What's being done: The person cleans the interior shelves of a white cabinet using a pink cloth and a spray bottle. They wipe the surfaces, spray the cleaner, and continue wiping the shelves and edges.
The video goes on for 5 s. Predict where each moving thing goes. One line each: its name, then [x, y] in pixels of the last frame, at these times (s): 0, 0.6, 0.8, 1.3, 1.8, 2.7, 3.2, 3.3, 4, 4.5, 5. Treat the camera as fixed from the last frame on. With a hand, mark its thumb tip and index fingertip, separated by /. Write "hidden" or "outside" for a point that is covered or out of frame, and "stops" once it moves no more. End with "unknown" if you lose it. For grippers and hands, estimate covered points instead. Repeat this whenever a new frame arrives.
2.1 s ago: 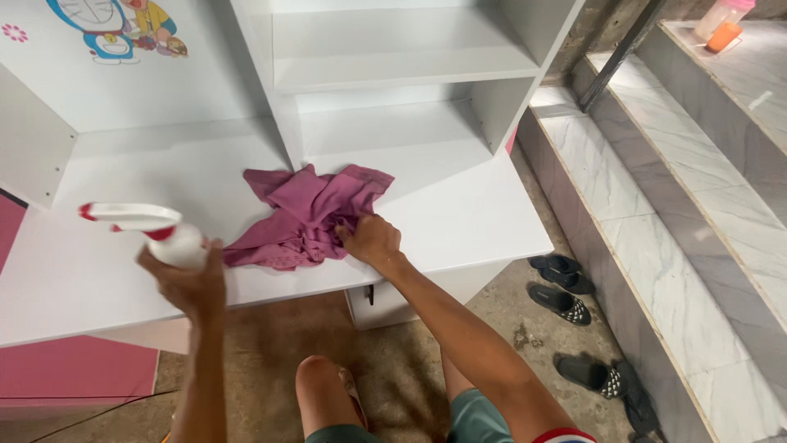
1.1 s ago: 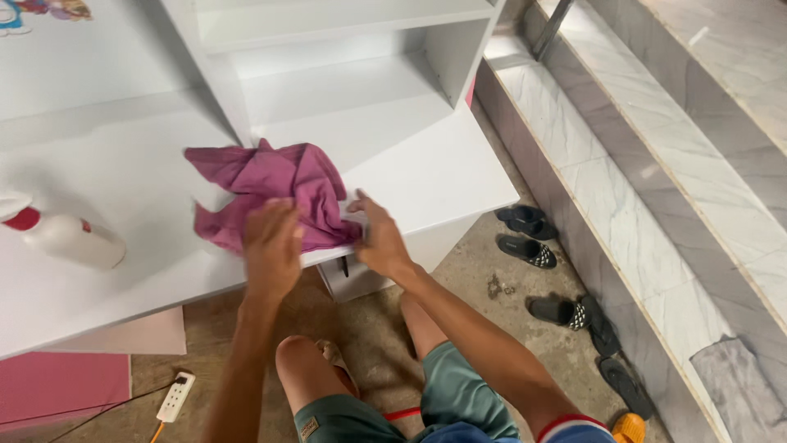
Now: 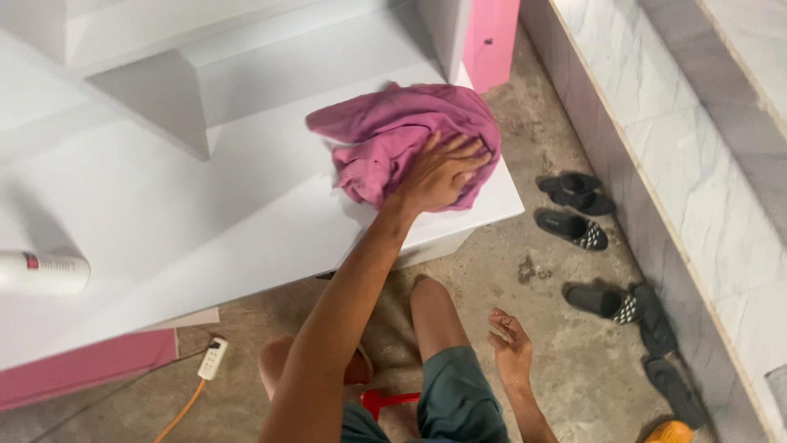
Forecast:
pink cloth: [406, 138] [324, 183] [412, 159] [347, 173] [305, 174] [179, 209] [218, 208] [236, 202] [286, 202] [288, 196] [303, 178]
left hand: [481, 176]/[497, 157] [372, 231]/[383, 219] [422, 220]/[444, 216] [414, 209]/[402, 199] [341, 177]/[322, 163] [274, 221]/[237, 186] [348, 202]/[344, 202] [374, 199]/[375, 193] [404, 220]/[398, 222] [396, 220]/[394, 214] [424, 192]/[422, 182]
right hand: [490, 341]/[490, 325] [504, 364]/[503, 347] [525, 353]/[527, 342] [521, 365]/[520, 350] [513, 318]/[517, 300] [417, 292]/[401, 276] [466, 348]/[459, 338] [483, 353]/[478, 341] [499, 353]/[499, 337] [489, 264]/[484, 225] [485, 262]/[481, 212]

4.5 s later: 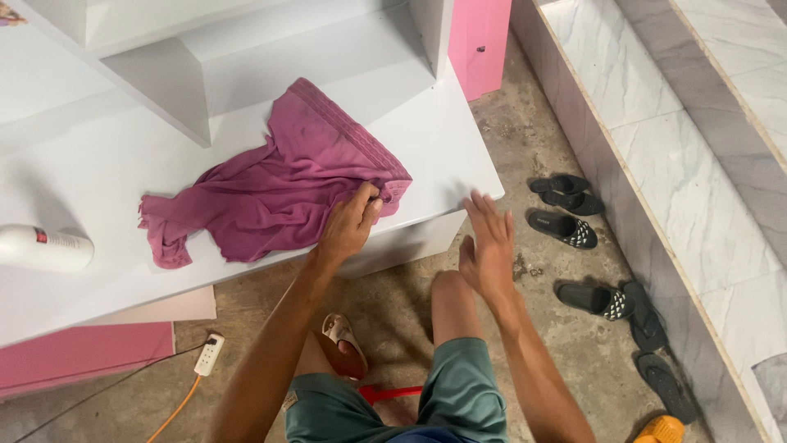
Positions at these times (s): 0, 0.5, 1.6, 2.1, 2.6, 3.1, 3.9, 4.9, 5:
pink cloth: [280, 185] [294, 169] [286, 133] [298, 124] stops
left hand: [382, 207]/[381, 203] [408, 182]/[407, 173] [377, 34]/[381, 47] [408, 81]/[408, 84] [412, 79]/[408, 80] [417, 90]/[422, 76] [417, 73]/[415, 66] [413, 75]/[411, 64] [414, 68]/[412, 63]
right hand: [471, 248]/[465, 211] [469, 249]/[463, 199] [460, 234]/[466, 213] stops

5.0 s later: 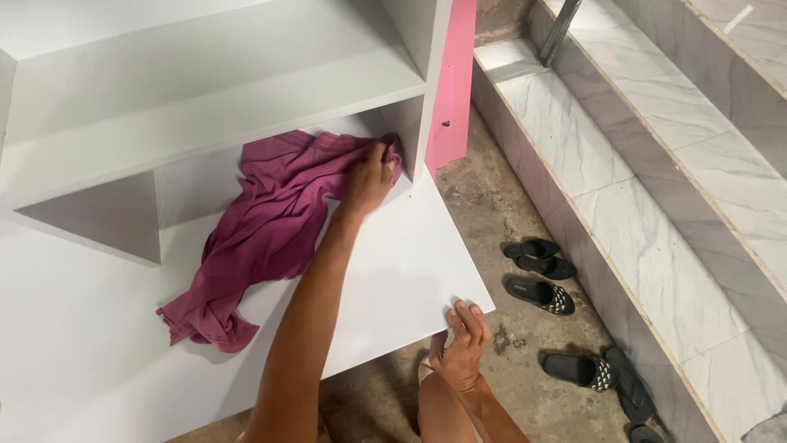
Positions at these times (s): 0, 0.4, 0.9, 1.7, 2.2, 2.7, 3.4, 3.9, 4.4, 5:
pink cloth: [268, 224] [268, 226] [268, 227] [265, 226] [268, 225] [268, 225] [270, 224] [274, 224] [271, 218] [284, 215]
left hand: [393, 166]/[391, 160] [377, 169]/[386, 146] [400, 164]/[398, 166] [393, 159]/[397, 170] [390, 181]/[407, 174] [385, 178]/[402, 168] [394, 177]/[398, 146] [390, 162]/[383, 125] [366, 142]/[371, 146] [388, 170]/[393, 147]

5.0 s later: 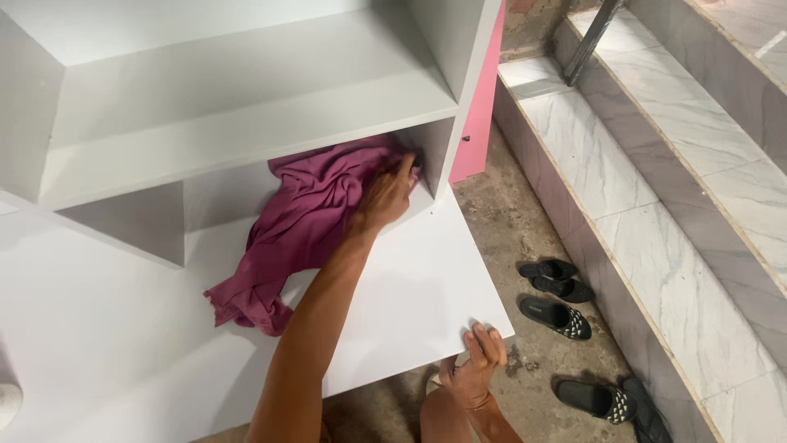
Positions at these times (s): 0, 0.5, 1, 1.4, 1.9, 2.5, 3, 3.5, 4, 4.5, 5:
pink cloth: [305, 224] [339, 225] [337, 238] [361, 270] outside outside [583, 371] outside outside [353, 368] [343, 431]
white and red spray bottle: [9, 404] [9, 404] [9, 404] [9, 404] [9, 404] [9, 404] [9, 404] [9, 404] outside [219, 425] outside
left hand: [411, 186]/[418, 163] [444, 272]/[458, 244] [438, 249]/[444, 221] [459, 345]/[468, 322] outside [440, 337]/[453, 314] [555, 421]/[551, 383] [185, 417]/[134, 415] outside outside/[203, 405] outside
right hand: [456, 359]/[468, 341] [457, 358]/[465, 337] [457, 367]/[461, 331] [481, 387]/[482, 349] outside outside [690, 359]/[635, 312] outside outside/[775, 436] [368, 319]/[368, 284] [372, 380]/[357, 322]

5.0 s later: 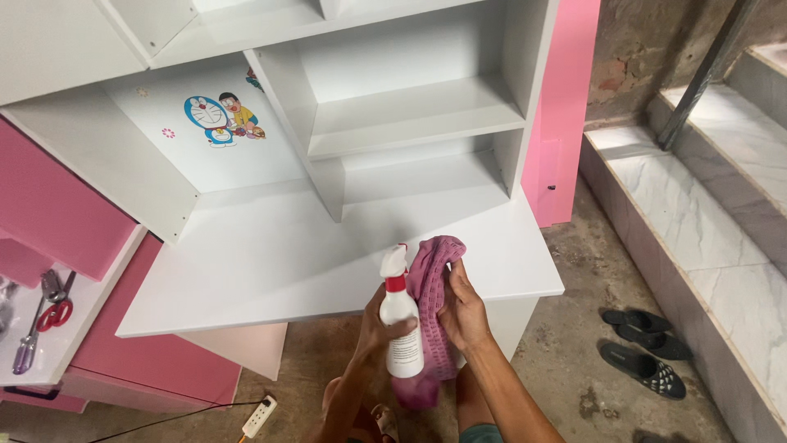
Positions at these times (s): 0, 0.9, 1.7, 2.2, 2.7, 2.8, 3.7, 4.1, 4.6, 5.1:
pink cloth: [433, 308] [436, 199] [382, 173] [400, 145] [397, 187] [421, 179] [383, 163] [346, 138] [325, 153] [336, 166]
white and red spray bottle: [401, 322] [264, 234] [260, 241] stops
left hand: [421, 328]/[408, 299] [279, 229]/[266, 235] [339, 235]/[318, 222] [345, 230]/[336, 217] [344, 233]/[334, 216] [344, 233]/[334, 217] [348, 236]/[334, 217] [350, 234]/[335, 215] [350, 233]/[336, 214] [349, 244]/[335, 220]
right hand: [456, 271]/[450, 246] [417, 128]/[449, 77] [328, 121]/[320, 105] [312, 119]/[320, 111] [375, 151]/[380, 145] [425, 135]/[431, 127] [328, 143]/[335, 154] [342, 54]/[342, 70] [310, 65]/[292, 60] [327, 103]/[313, 103]

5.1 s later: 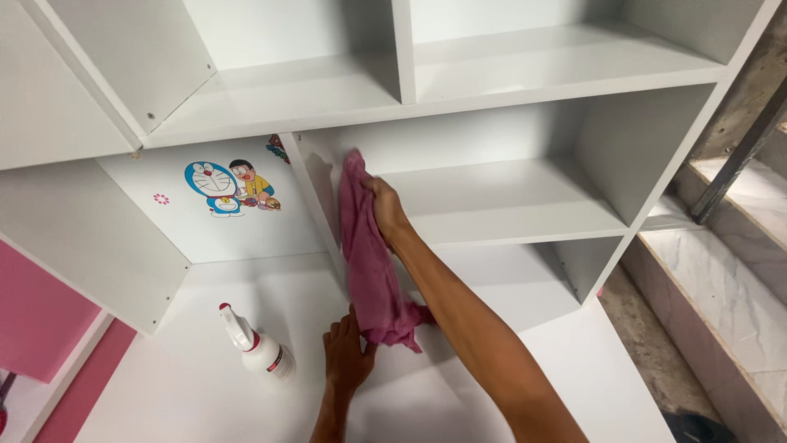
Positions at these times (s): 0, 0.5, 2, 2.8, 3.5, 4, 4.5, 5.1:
pink cloth: [371, 261] [356, 245] [364, 245] [360, 248] [378, 265] [509, 249] [559, 295] [535, 318]
right hand: [367, 186]/[348, 182] [318, 110]/[317, 98] [322, 123]/[321, 115] [345, 135]/[351, 128] [360, 216]/[361, 187] [557, 177]/[567, 177] [623, 239]/[616, 237] [594, 350]/[577, 312]

